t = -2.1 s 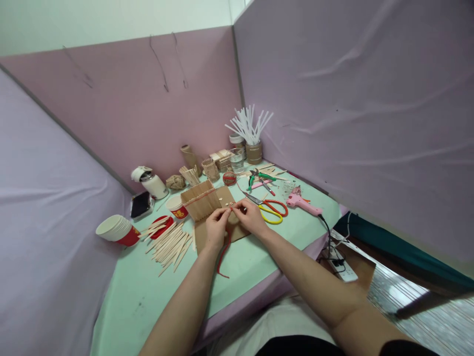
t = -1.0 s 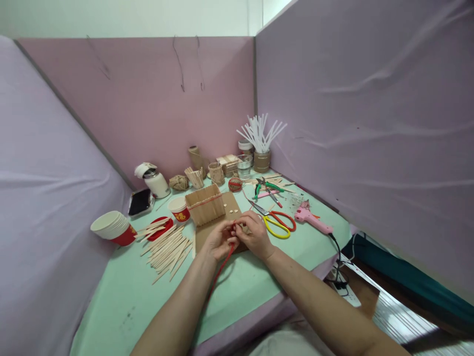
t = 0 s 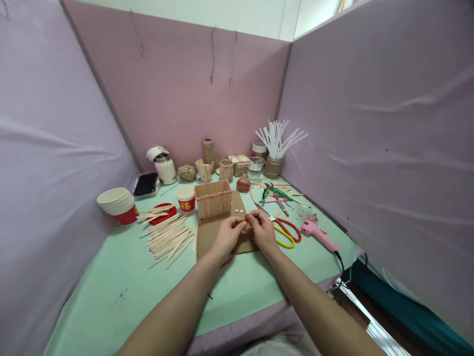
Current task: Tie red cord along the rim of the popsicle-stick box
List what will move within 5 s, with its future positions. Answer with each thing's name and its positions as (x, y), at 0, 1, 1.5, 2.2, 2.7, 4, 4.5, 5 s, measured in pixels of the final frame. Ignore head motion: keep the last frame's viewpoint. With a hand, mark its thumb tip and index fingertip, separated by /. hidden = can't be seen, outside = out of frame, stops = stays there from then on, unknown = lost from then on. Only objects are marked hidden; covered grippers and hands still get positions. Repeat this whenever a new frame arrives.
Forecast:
red cord: (233, 253) (228, 255) (226, 257) (243, 217) (241, 213) (231, 245) (245, 215) (244, 214)
left hand: (249, 221)/(248, 223) (244, 218)/(244, 223) (243, 219)/(244, 223) (245, 219)/(243, 225) (241, 213)/(243, 215) (240, 214)/(240, 216) (245, 219)/(248, 218) (242, 216)/(244, 217)

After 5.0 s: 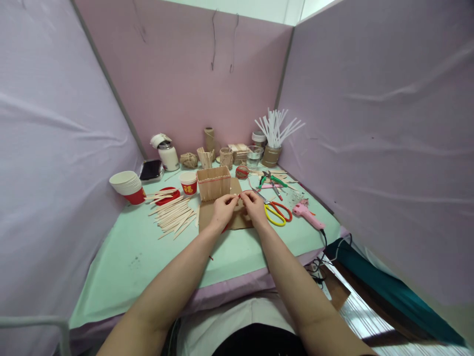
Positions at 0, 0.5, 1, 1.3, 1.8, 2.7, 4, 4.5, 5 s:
red cord: (241, 196) (240, 196) (230, 225) (231, 225) (239, 194) (238, 197) (238, 196) stops

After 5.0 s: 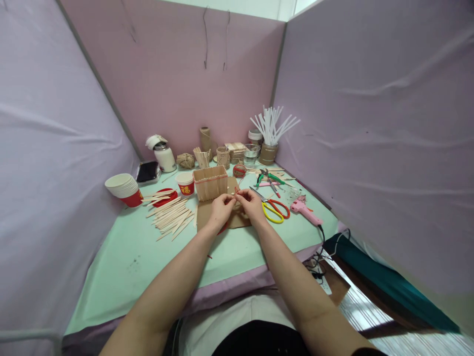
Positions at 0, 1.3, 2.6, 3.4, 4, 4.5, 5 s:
red cord: (236, 192) (243, 196) (246, 203) (234, 224) (236, 220) (229, 223) (238, 196)
left hand: (236, 198)/(236, 200) (243, 202)/(243, 207) (246, 204)/(249, 204) (243, 199)/(243, 203) (245, 200)/(246, 202) (236, 197)/(238, 197) (237, 198)/(241, 197)
right hand: (237, 195)/(238, 194) (245, 193)/(245, 195) (251, 188)/(246, 193) (243, 192)/(240, 196) (256, 187)/(251, 194) (241, 196)/(237, 188) (242, 194)/(240, 196)

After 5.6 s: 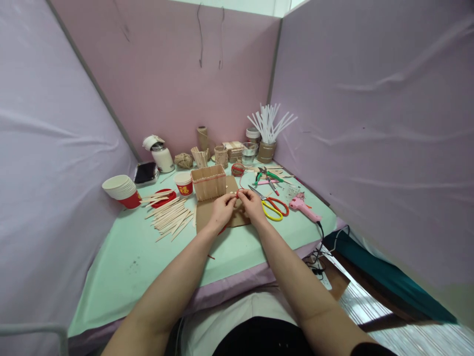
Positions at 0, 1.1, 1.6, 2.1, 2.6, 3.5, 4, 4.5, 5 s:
red cord: (237, 195) (237, 194) (236, 194) (236, 194) (236, 194) (232, 223) stops

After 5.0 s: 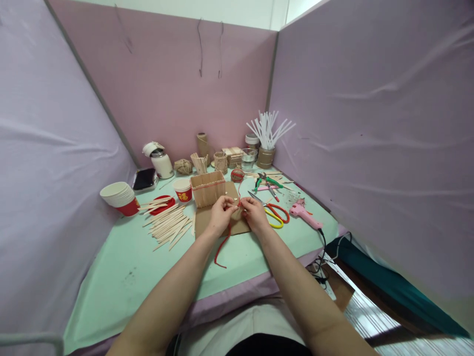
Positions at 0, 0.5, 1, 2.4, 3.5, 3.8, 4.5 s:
left hand: (239, 206)/(235, 203) (239, 206)/(235, 204) (239, 205)/(240, 209) (238, 205)/(239, 206) (244, 207)/(244, 210) (239, 204)/(240, 205) (233, 201)/(234, 201)

